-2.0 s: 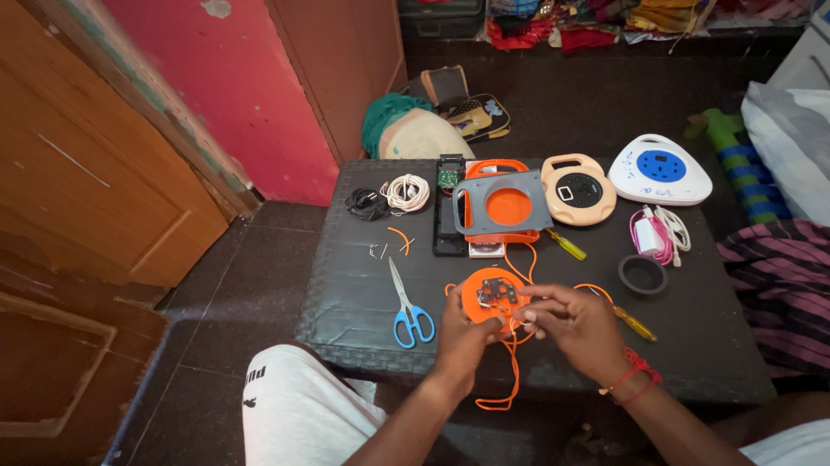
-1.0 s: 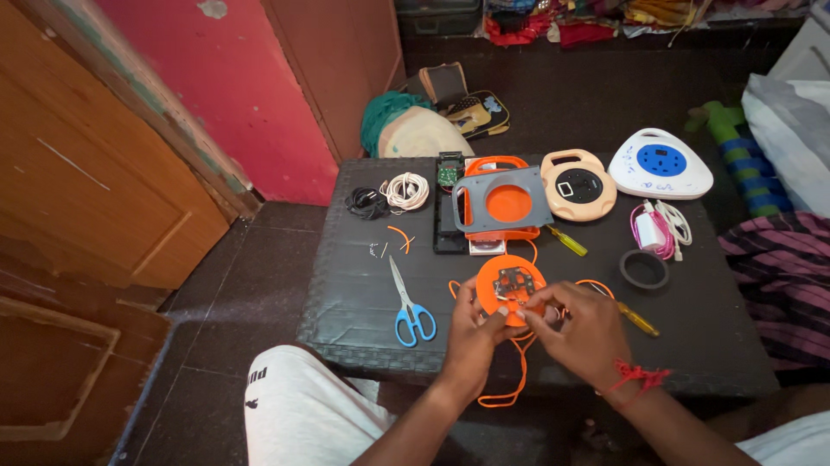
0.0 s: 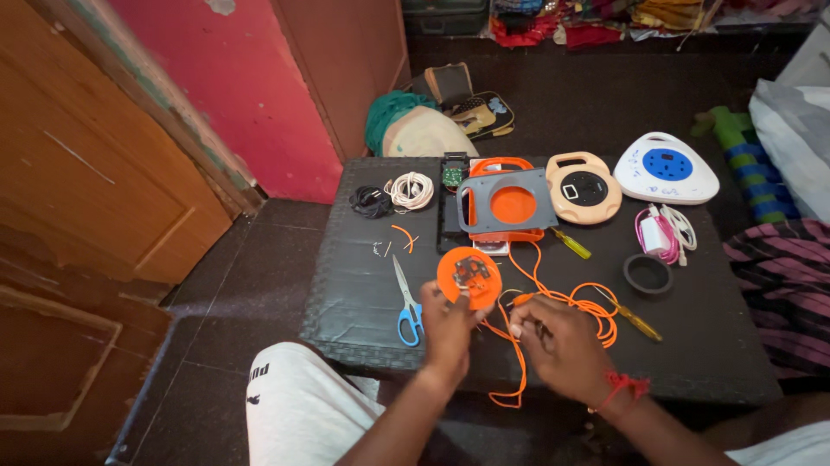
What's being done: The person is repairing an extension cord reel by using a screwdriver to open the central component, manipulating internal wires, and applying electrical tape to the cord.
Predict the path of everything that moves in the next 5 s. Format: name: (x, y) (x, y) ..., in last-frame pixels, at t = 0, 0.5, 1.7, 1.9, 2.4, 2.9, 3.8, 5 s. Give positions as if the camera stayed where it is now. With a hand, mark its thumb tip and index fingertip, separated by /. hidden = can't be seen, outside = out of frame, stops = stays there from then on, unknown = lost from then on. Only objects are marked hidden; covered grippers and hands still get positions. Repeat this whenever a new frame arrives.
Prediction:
round orange reel socket plate: (469, 277) (488, 285) (495, 301) (493, 299) (481, 293) (486, 291) (492, 295) (496, 296)
left hand: (465, 288)/(455, 281) (478, 297)/(468, 284) (485, 312)/(478, 298) (480, 310)/(477, 297) (469, 304)/(464, 292) (473, 304)/(469, 291) (482, 307)/(489, 286) (490, 310)/(497, 291)
right hand: (520, 328)/(521, 327) (554, 293)/(549, 294) (544, 293)/(539, 282) (534, 306)/(535, 290) (535, 317)/(528, 300) (532, 320)/(517, 313) (524, 313)/(526, 308) (519, 319)/(528, 319)

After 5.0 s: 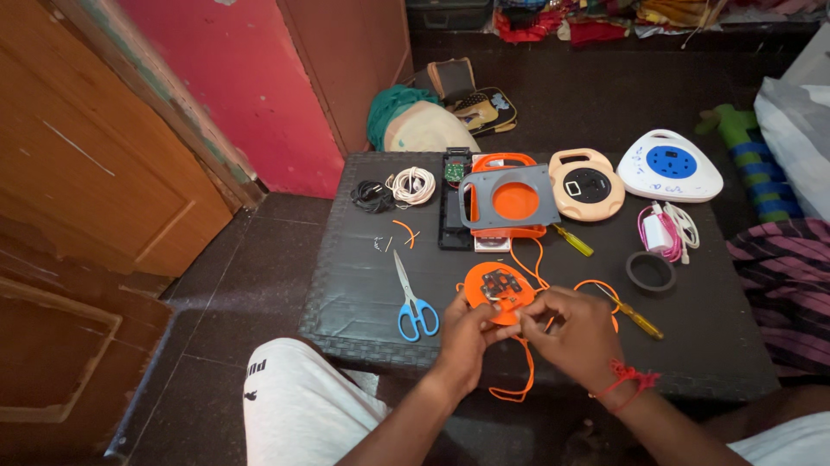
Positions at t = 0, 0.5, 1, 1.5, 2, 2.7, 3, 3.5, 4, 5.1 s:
round orange reel socket plate: (499, 291) (501, 291) (502, 292) (504, 293) (501, 291) (508, 288) (511, 291) (515, 293) (517, 297) (508, 295)
right hand: (523, 315)/(531, 315) (531, 306)/(533, 300) (530, 313)/(536, 310) (527, 313)/(534, 311) (527, 314)/(522, 303) (522, 317)/(523, 299) (525, 321)/(519, 294) (524, 321)/(518, 302) (534, 321)/(527, 311) (533, 316)/(530, 308)

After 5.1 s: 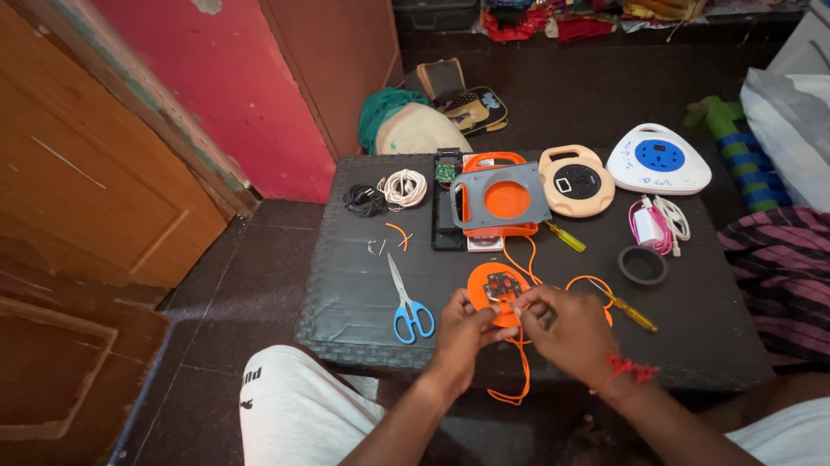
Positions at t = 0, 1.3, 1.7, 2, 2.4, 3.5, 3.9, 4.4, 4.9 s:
right hand: (524, 312)/(521, 304) (518, 316)/(514, 299) (523, 309)/(520, 305) (530, 300)/(526, 299) (518, 315)/(512, 288) (523, 310)/(519, 317) (518, 318)/(522, 309) (522, 307)/(523, 292) (531, 310)/(526, 304)

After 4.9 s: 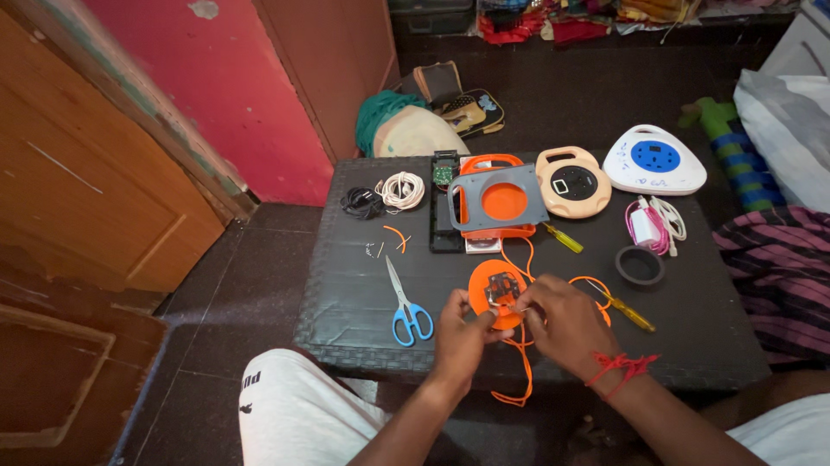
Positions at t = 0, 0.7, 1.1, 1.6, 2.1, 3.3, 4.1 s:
left hand: (493, 308)/(490, 300) (495, 306)/(489, 296) (490, 322)/(507, 284) (489, 323)/(500, 298) (485, 322)/(491, 295) stops
right hand: (530, 311)/(525, 305) (519, 308)/(515, 306) (518, 314)/(519, 311) (517, 312)/(524, 326) (524, 302)/(520, 295) (521, 321)/(521, 313) (520, 313)/(520, 316)

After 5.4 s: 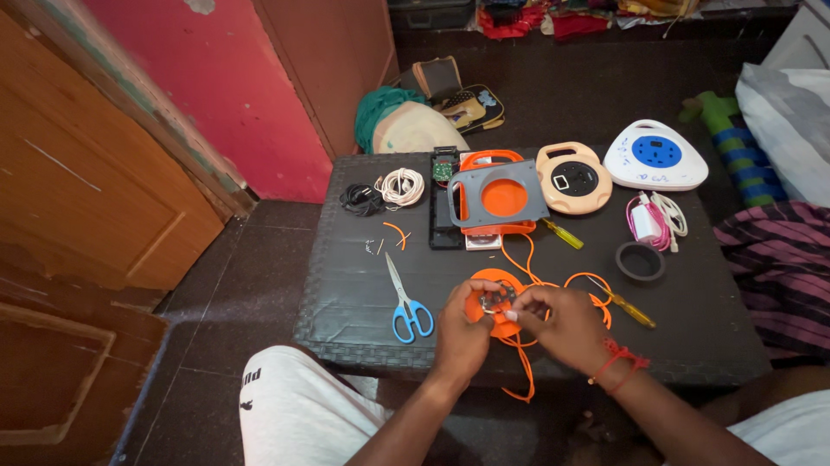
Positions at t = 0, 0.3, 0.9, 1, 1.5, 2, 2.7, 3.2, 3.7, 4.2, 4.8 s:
round orange reel socket plate: (495, 302) (493, 302) (493, 302) (493, 302) (494, 303) (495, 300) (497, 299) (507, 302) (506, 302) (513, 305) (515, 310)
left hand: (487, 320)/(494, 289) (486, 319)/(491, 288) (486, 319)/(492, 290) (486, 321)/(493, 290) (487, 319)/(493, 290) (486, 317)/(492, 288) (492, 315)/(495, 287) (502, 322)/(502, 272) (496, 312)/(500, 281) (506, 305)/(504, 282) (510, 316)/(508, 288)
right hand: (509, 317)/(513, 310) (517, 317)/(509, 305) (508, 325)/(510, 309) (509, 328)/(514, 311) (516, 320)/(515, 314) (525, 307)/(515, 298) (516, 315)/(515, 308) (516, 315)/(516, 311) (523, 308)/(519, 311) stops

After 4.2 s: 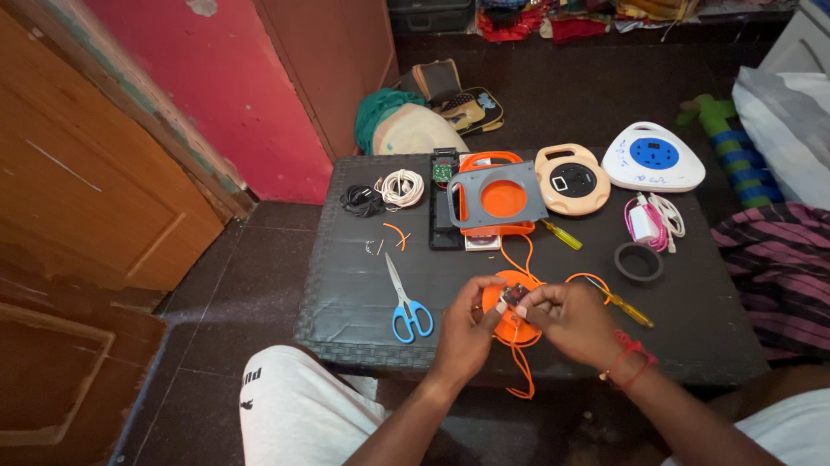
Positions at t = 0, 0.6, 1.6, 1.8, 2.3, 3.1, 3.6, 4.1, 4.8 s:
left hand: (506, 305)/(504, 282) (510, 316)/(508, 288) (519, 326)/(514, 282) (519, 326)/(514, 283) (508, 318)/(504, 277) (525, 317)/(521, 294) (510, 302)/(521, 298) (511, 310)/(517, 292) (502, 300)/(503, 286)
right hand: (521, 312)/(524, 313) (524, 309)/(515, 297) (527, 319)/(532, 309) (527, 319)/(533, 310) (532, 305)/(520, 290) (527, 314)/(519, 307) (530, 313)/(516, 305) (526, 309)/(517, 302) (531, 312)/(525, 305)

